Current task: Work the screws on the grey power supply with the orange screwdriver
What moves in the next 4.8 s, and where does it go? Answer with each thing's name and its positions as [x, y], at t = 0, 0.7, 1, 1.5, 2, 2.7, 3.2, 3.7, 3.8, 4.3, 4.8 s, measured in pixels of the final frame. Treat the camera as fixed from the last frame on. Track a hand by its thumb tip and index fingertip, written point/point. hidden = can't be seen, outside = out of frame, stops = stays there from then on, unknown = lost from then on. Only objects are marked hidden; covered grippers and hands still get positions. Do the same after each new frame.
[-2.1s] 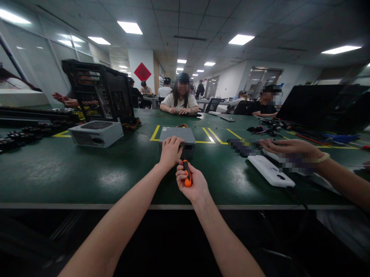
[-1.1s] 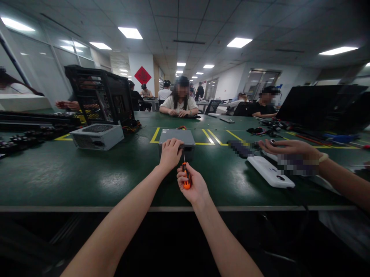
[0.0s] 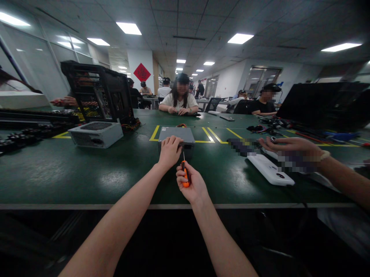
orange and black screwdriver: [185, 171] [187, 171] [203, 177] [204, 176] [204, 177] [196, 177] [190, 178] stops
left hand: [180, 147]/[183, 143] [180, 147]/[183, 142] [180, 147]/[184, 142] [189, 164]/[192, 164] [188, 164]/[188, 165] [182, 145]/[182, 146] stops
right hand: [185, 163]/[183, 164] [187, 165]/[181, 162] [202, 171]/[198, 166] [205, 171]/[202, 167] [205, 171]/[201, 168] [195, 170]/[190, 170] [189, 170]/[183, 172] stops

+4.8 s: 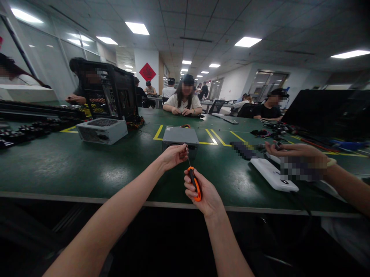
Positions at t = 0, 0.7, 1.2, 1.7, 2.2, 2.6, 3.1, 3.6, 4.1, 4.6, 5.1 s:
orange and black screwdriver: [194, 178] [198, 176] [202, 173] stops
left hand: [186, 146]/[187, 148] [185, 146]/[189, 149] [189, 153]/[190, 153] [188, 153]/[190, 153] [181, 146]/[185, 140] [182, 146]/[184, 142] [181, 148]/[183, 143] stops
right hand: [193, 171]/[188, 173] [197, 170]/[196, 171] [201, 167]/[200, 167] [201, 166]/[200, 166] [200, 166]/[196, 164] [199, 168]/[196, 165] [199, 167]/[194, 163] [200, 167]/[195, 164] [200, 166]/[197, 165] stops

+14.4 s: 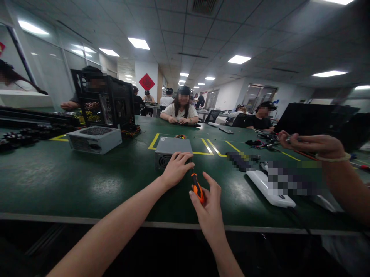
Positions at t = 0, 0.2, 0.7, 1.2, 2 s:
orange and black screwdriver: [198, 185] [196, 183] [197, 174] [201, 174] [202, 175]
left hand: [191, 168]/[195, 166] [191, 167]/[196, 163] [189, 166]/[195, 156] stops
right hand: [192, 192]/[201, 175] [194, 190]/[191, 179] [195, 179]/[196, 172] [199, 180]/[201, 173] [201, 182]/[204, 175]

